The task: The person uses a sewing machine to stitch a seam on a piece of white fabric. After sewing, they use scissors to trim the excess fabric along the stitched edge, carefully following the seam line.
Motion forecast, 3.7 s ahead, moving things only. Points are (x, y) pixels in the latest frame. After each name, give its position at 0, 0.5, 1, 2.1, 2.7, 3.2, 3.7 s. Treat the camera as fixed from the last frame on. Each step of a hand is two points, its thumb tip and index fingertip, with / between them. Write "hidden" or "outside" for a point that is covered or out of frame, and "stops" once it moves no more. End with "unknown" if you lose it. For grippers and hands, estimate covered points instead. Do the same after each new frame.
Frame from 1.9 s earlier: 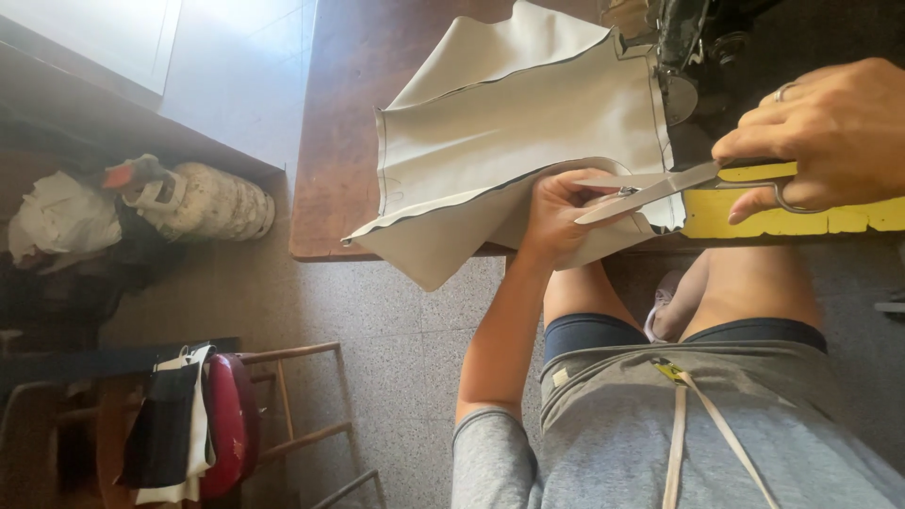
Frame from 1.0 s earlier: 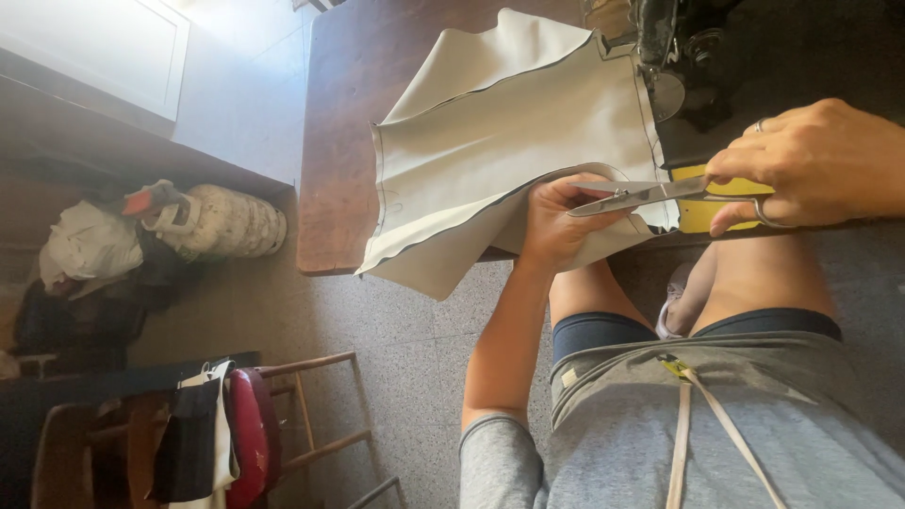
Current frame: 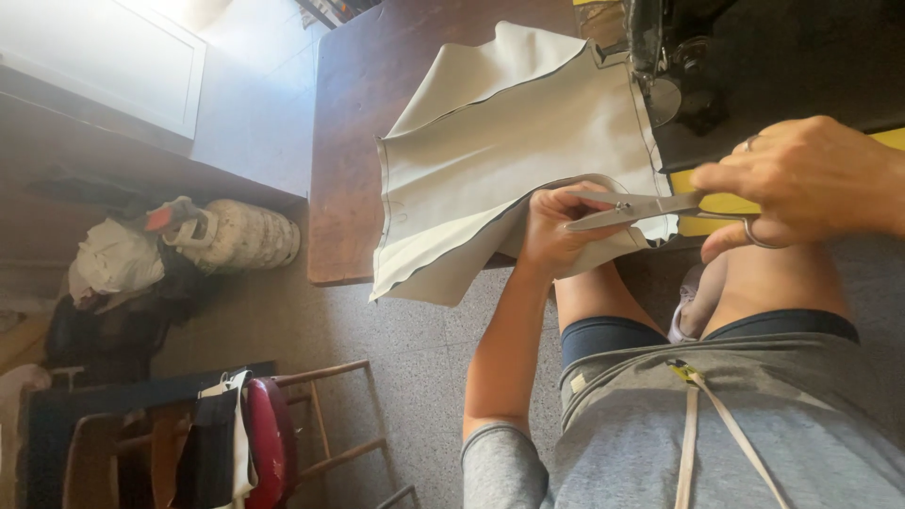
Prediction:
large metal scissors: (676, 205) (675, 208) (657, 178) (651, 178) (712, 206) (742, 191) (828, 264)
white stitched fabric piece: (516, 158) (517, 161) (514, 166) (507, 180) (523, 202) (521, 199) (541, 211)
left hand: (627, 224)/(615, 211) (633, 227)/(622, 219) (585, 192)/(572, 173) (594, 277)/(574, 249) (605, 291)/(589, 256) (586, 242)/(594, 236) (680, 312)/(689, 311)
right hand: (713, 261)/(697, 185) (704, 250)/(709, 197) (638, 244)/(650, 193) (615, 255)/(636, 223) (637, 265)/(662, 234) (637, 258)/(677, 221) (706, 283)/(758, 259)

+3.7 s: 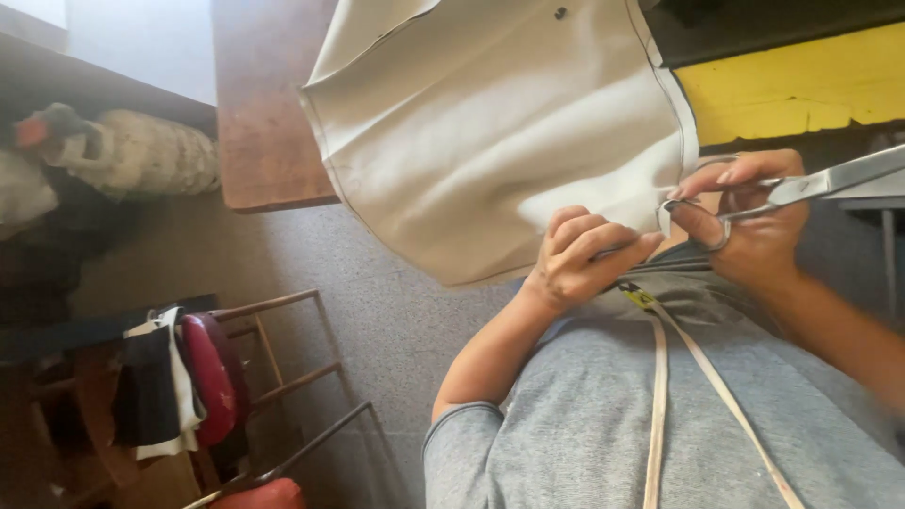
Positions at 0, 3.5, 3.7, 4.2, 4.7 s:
large metal scissors: (809, 185) (842, 240) (834, 237) (821, 242) (800, 233)
white stitched fabric piece: (498, 120) (566, 124) (571, 125) (576, 130) (584, 130)
left hand: (644, 239)/(655, 239) (771, 219)/(742, 207) (763, 223)/(739, 208) (766, 231)/(741, 213) (756, 224)/(736, 214)
right hand: (675, 207)/(734, 180) outside (887, 284)/outside (881, 286)/outside (825, 297)/(878, 212)

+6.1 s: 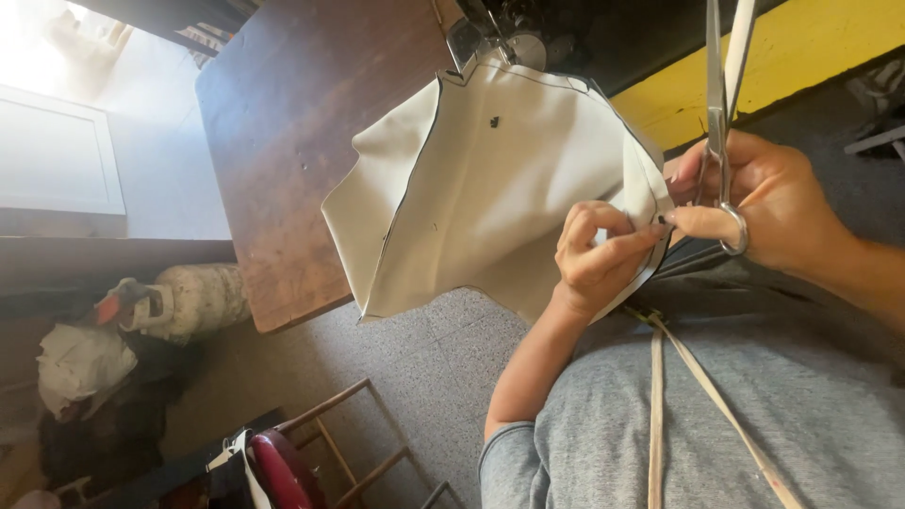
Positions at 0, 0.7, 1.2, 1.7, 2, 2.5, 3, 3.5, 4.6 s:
large metal scissors: (718, 120) (719, 111) (683, 123) (732, 136) (705, 125) (641, 118) (774, 38) (897, 33) (892, 63)
white stitched fabric piece: (498, 191) (469, 227) (458, 212) (470, 206) (472, 199) (455, 204) (491, 195) (500, 184) (499, 187)
left hand: (657, 225)/(657, 228) (586, 233)/(579, 219) (573, 204)/(561, 199) (582, 173)/(587, 173) (541, 174)/(544, 170) (503, 238)/(511, 243) (659, 213)/(681, 173) (748, 227)/(762, 207) (706, 129)/(704, 130)
right hand: (670, 218)/(679, 183) (658, 249)/(654, 212) (587, 218)/(617, 184) (622, 231)/(665, 178) (641, 223)/(676, 176) (586, 189)/(611, 169) (677, 151)/(720, 123) (764, 132)/(815, 94) (737, 150)/(795, 120)

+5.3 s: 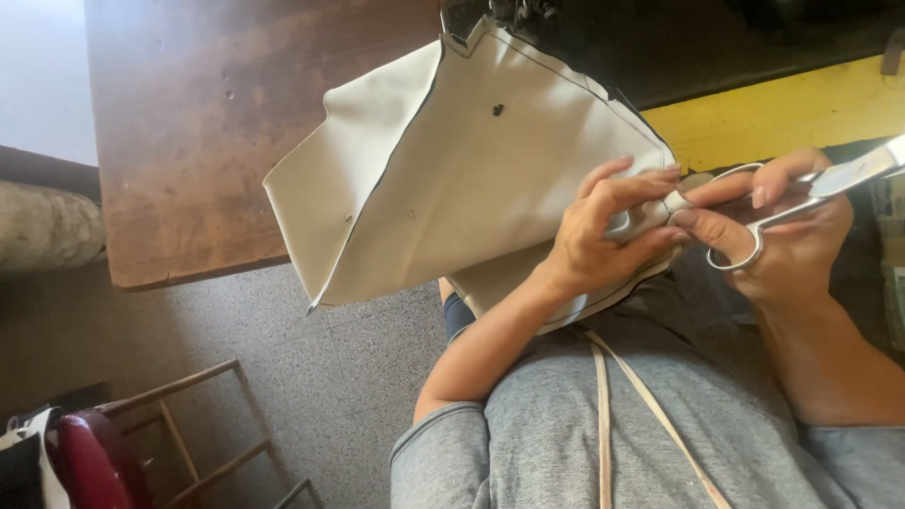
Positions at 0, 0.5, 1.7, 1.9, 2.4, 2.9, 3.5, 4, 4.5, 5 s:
large metal scissors: (834, 181) (803, 135) (725, 203) (749, 146) (720, 143) (710, 142) (788, 172) (706, 158) (809, 165) (759, 212)
white stitched fabric piece: (474, 177) (475, 179) (489, 183) (490, 182) (491, 179) (490, 180) (488, 179) (486, 180) (502, 187) (505, 188)
left hand: (681, 231)/(663, 186) (666, 214)/(660, 196) (647, 220)/(655, 201) (629, 207)/(651, 191) (596, 214)/(620, 199) (597, 214)/(614, 198) (642, 216)/(642, 217) (650, 226)/(654, 216) (661, 234)/(673, 218) (673, 234)/(679, 214)
right hand: (686, 214)/(758, 197) (684, 209)/(730, 185) (761, 275)/(767, 202) (708, 240)/(722, 203) (627, 225)/(654, 204) (623, 215)/(646, 195) (665, 205)/(706, 189) (668, 216)/(675, 197) (703, 219)/(748, 188) unknown

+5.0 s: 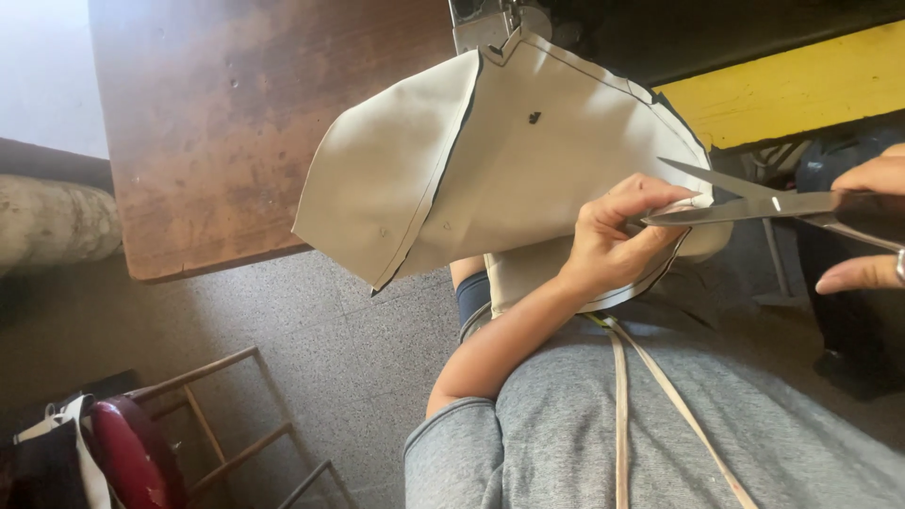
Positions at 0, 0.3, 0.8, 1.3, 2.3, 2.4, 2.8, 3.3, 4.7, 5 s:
large metal scissors: (780, 195) (762, 211) (754, 208) (755, 210) (751, 223) (751, 216) (799, 168) (715, 148) hidden (529, 65)
white stitched fabric piece: (512, 177) (517, 177) (522, 177) (528, 178) (528, 178) (529, 178) (532, 181) (525, 177) (552, 201) (559, 207)
left hand: (687, 221)/(693, 200) (690, 226)/(692, 209) (686, 226)/(686, 215) (687, 229)/(691, 207) (684, 230)/(685, 224) (688, 224)/(688, 230) (673, 236)/(680, 211) (633, 231)/(642, 218) (484, 141)/(488, 131) (516, 151)/(507, 128)

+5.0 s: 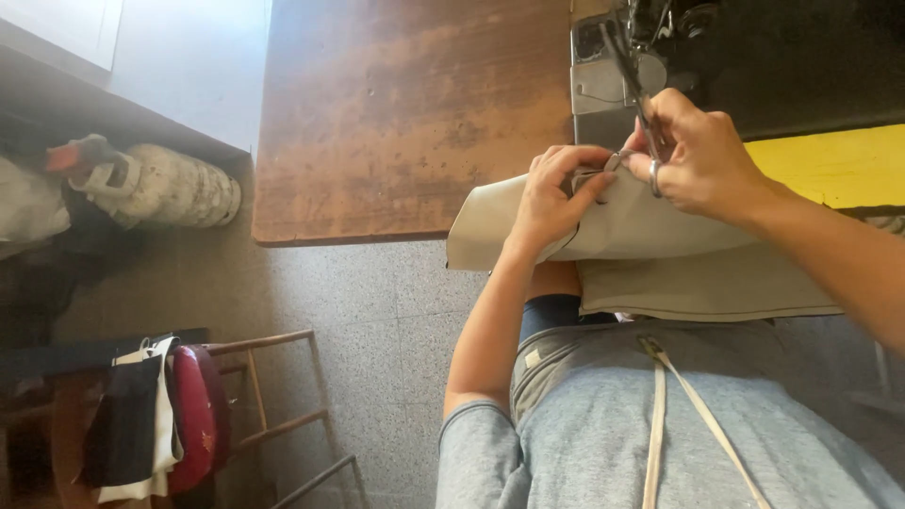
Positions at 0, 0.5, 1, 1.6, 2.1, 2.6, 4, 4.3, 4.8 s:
large metal scissors: (636, 99) (708, 93) (784, 101) (793, 109) (729, 150) (695, 139) (714, 214) (718, 200) (683, 139)
white stitched fabric piece: (643, 233) (651, 235) (664, 246) (650, 254) (588, 247) (604, 285) (639, 293) (634, 299) (650, 286)
left hand: (610, 175)/(605, 154) (624, 160)/(629, 159) (653, 173)/(648, 170) (645, 201)/(620, 194) (627, 250)/(579, 199) (609, 230)/(591, 213) (651, 256)/(648, 232) (645, 252)/(644, 236) (645, 253)/(598, 191)
right hand: (632, 162)/(640, 142) (646, 160)/(678, 137) (675, 153)/(717, 138) (674, 190)/(728, 161) (627, 220)/(671, 192) (620, 217)/(651, 183) (770, 258)/(746, 195) (771, 244)/(762, 192) (638, 239)/(654, 206)

